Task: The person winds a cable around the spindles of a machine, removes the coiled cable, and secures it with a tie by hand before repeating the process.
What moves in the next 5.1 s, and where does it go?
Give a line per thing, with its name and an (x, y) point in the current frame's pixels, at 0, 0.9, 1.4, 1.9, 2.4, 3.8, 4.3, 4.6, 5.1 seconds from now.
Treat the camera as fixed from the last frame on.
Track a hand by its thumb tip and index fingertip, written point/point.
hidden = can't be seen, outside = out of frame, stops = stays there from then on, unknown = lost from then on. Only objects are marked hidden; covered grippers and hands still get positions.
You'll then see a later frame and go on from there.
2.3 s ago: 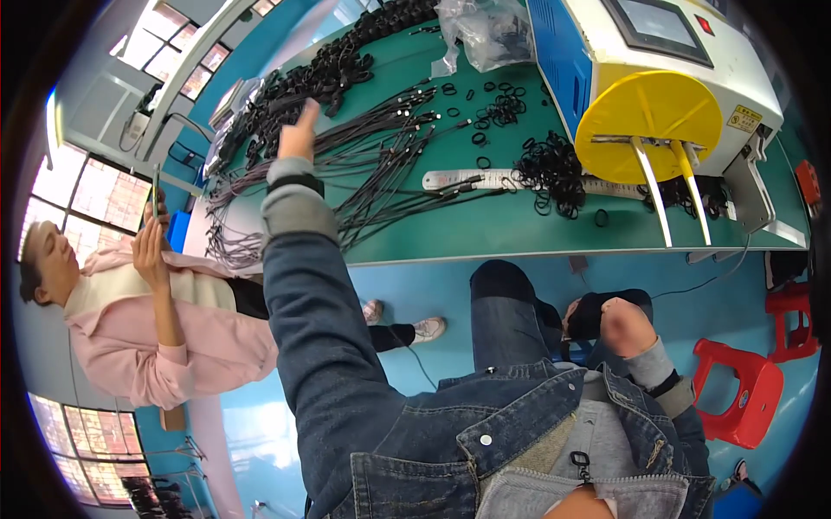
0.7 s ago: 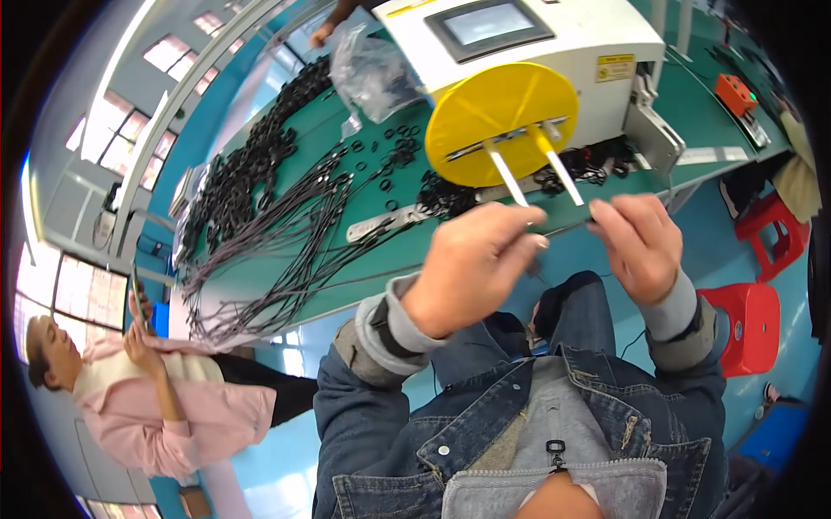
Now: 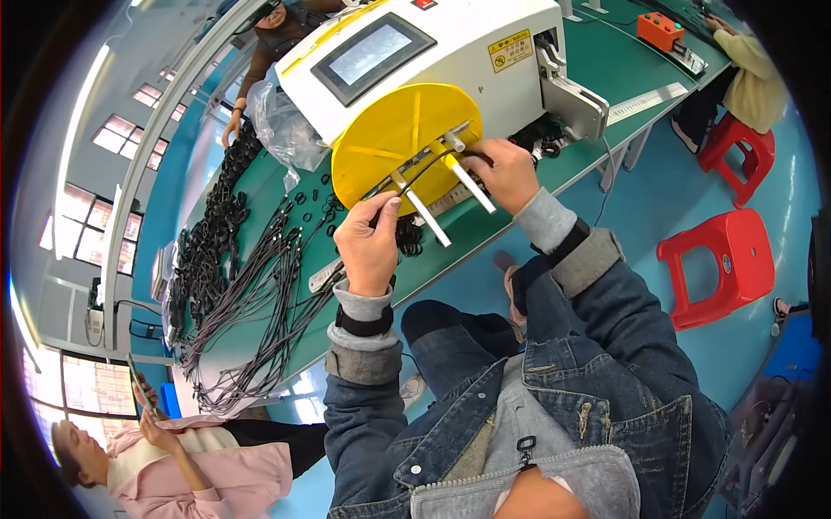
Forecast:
black cable: (426, 167) (429, 187) (444, 170) (445, 179) (454, 185) (491, 321) (442, 312) (422, 287) (460, 294)
black elastic tie: (441, 238) (441, 238) hidden hidden hidden hidden (442, 237) (449, 267) (489, 311)
left hand: (397, 204)/(392, 197) (406, 236)/(398, 224) (453, 194)/(450, 176) (444, 193)/(417, 159) (457, 198)/(440, 190) (518, 346)/(510, 323) (470, 313)/(466, 314) (446, 283)/(446, 284) (480, 299)/(477, 294)
right hand: (471, 163)/(475, 153) (538, 250)/(539, 250) (499, 215)/(502, 204) (460, 197)/(461, 137) (448, 206)/(453, 173) (493, 314)/(494, 302) (451, 262)/(445, 245) (454, 264)/(455, 268) (499, 315)/(491, 315)

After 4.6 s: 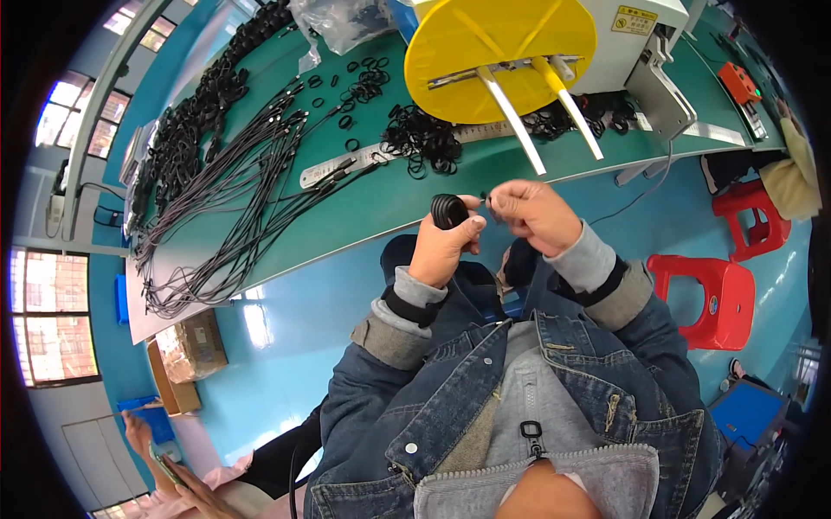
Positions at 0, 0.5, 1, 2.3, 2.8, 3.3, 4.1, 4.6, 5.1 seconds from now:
black cable: (448, 211) (491, 233) (520, 244) hidden hidden hidden hidden hidden hidden
black cable: hidden hidden hidden hidden (269, 177) (157, 183) (542, 124) (516, 75) (502, 78)
black elastic tie: (487, 199) (520, 262) hidden hidden hidden hidden hidden hidden hidden
left hand: (479, 215)/(476, 217) (513, 246)/(510, 239) (512, 240)/(509, 209) (210, 172)/(220, 175) (267, 189)/(262, 193) (188, 158)/(184, 153) (483, 129)/(484, 114) (479, 93)/(477, 89) (459, 105)/(454, 89)
right hand: (496, 197)/(492, 203) (534, 270)/(521, 268) (522, 253)/(519, 226) (536, 254)/(532, 253) (532, 256)/(529, 256) (547, 261)/(543, 261) (601, 149)/(611, 129) (550, 90)/(555, 84) (573, 218)/(570, 220)

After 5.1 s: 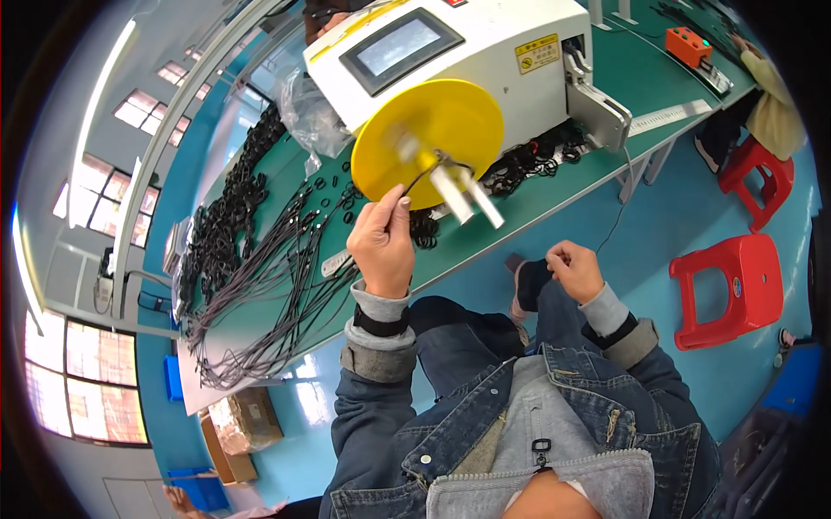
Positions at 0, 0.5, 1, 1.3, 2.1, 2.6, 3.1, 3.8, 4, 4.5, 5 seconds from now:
black cable: (431, 169) (456, 178) (459, 167) (453, 180) (469, 190) (518, 273) (525, 314) (498, 305) (492, 299) (493, 296) (482, 260)
left hand: (404, 202)/(398, 190) (425, 227)/(417, 213) (468, 191)/(464, 174) (460, 196)/(440, 164) (469, 196)/(458, 191) (517, 286)/(510, 264) (543, 339)/(541, 324) (519, 309)/(517, 308) (514, 305)/(513, 307) (516, 303)/(513, 305) (505, 263)/(505, 266)

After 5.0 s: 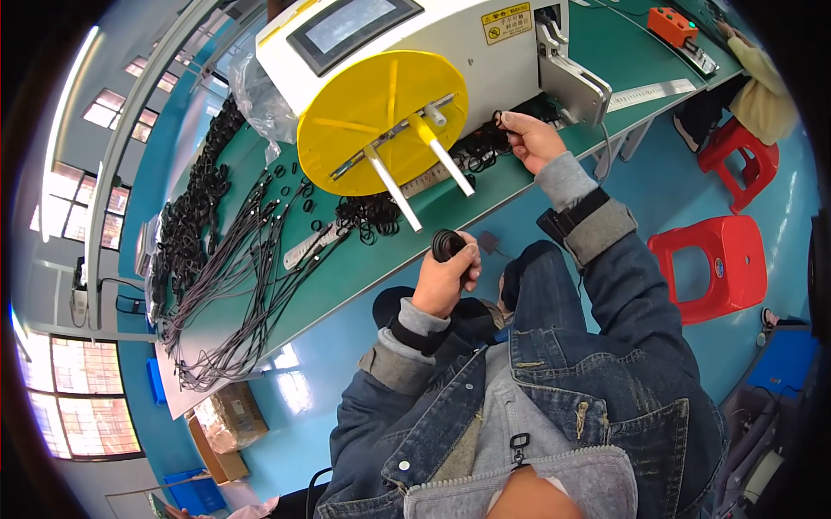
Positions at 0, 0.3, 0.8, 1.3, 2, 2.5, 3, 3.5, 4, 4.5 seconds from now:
black cable: (448, 245) (436, 243) (429, 262) (473, 295) (478, 284) (486, 274) (476, 307) (451, 315) (193, 245) hidden
black elastic tie: (499, 119) (479, 175) (474, 288) (481, 267) (475, 274) hidden hidden hidden hidden hidden
left hand: (473, 248)/(472, 251) (462, 242)/(463, 240) (455, 262)/(455, 265) (491, 312)/(494, 312) (483, 304)/(499, 283) (477, 293)/(476, 276) (500, 331)/(501, 322) (472, 305)/(464, 304) (220, 265)/(223, 269) (246, 254)/(244, 260)
right hand: (501, 116)/(494, 116) (486, 169)/(477, 177) (483, 280)/(472, 288) (491, 289)/(486, 279) (479, 278)/(482, 264) (494, 266)/(495, 259) (497, 302)/(485, 284) (450, 303)/(453, 284) (448, 311)/(456, 310) (471, 308)/(477, 305)

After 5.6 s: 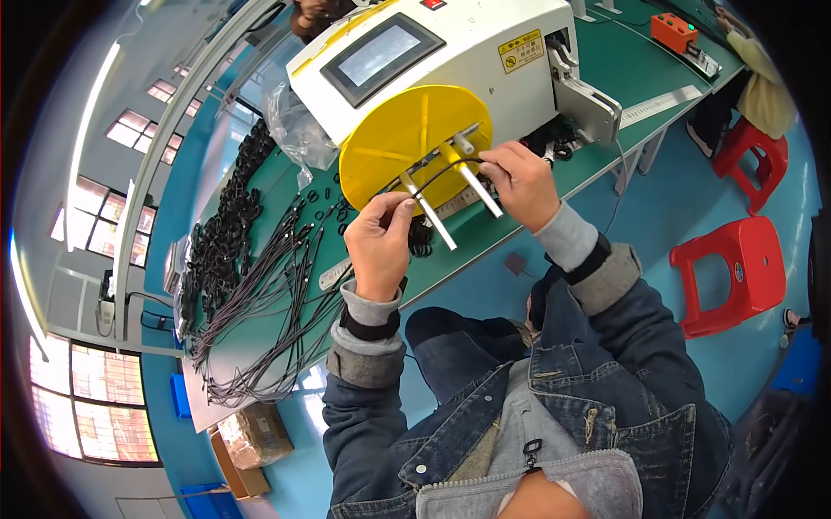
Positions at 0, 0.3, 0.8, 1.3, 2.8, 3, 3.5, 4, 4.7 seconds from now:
black cable: (444, 170) (436, 161) (431, 177) (437, 185) (465, 189) (462, 190) (521, 208) (485, 288) (498, 324)
left hand: (409, 204)/(407, 201) (409, 191)/(407, 186) (394, 209)/(387, 194) (416, 235)/(407, 221) (460, 211)/(444, 181) (459, 208)/(447, 190) (510, 241)/(493, 236) (495, 287)/(509, 270) (509, 340)/(503, 344)
right hand: (485, 169)/(484, 159) (479, 157)/(478, 151) (536, 204)/(536, 203) (543, 235)/(544, 237) (455, 211)/(468, 151) (455, 206)/(462, 166) (514, 215)/(511, 197) (495, 269)/(487, 260) (499, 320)/(497, 309)

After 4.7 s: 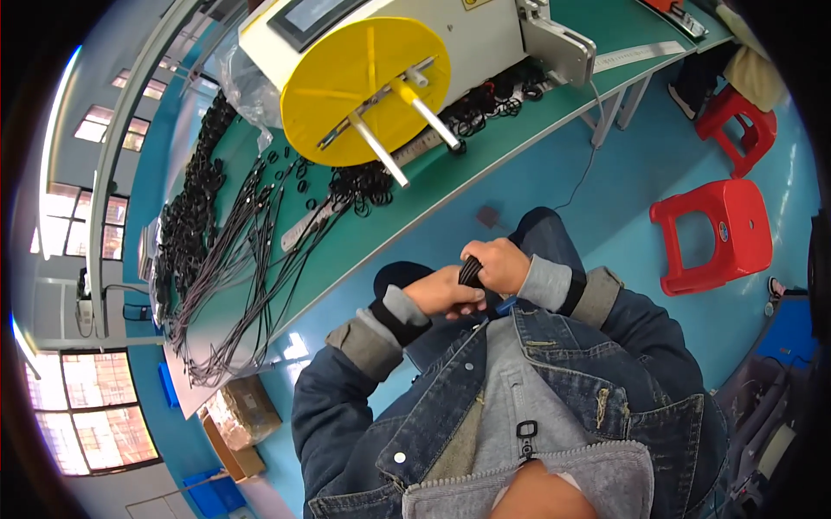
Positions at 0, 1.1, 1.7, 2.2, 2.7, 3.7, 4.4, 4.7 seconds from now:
black cable: (470, 272) (462, 254) (428, 173) (419, 164) (409, 209) (449, 239) (446, 256) (225, 238)
black elastic tie: hidden (490, 119) (456, 163) (485, 154) (448, 213) hidden hidden hidden
left hand: (482, 288)/(476, 293) (486, 265)/(481, 269) (458, 170)/(449, 168) (430, 165)/(411, 156) (443, 214)/(436, 201) (469, 246)/(439, 210) (471, 265)/(462, 254) (258, 233)/(263, 235)
right hand: (471, 268)/(468, 256) (488, 116)/(491, 118) (458, 155)/(464, 167) (487, 148)/(487, 158) (452, 205)/(454, 216) (453, 261)/(442, 224) (427, 263)/(437, 247) (451, 256)/(459, 252)

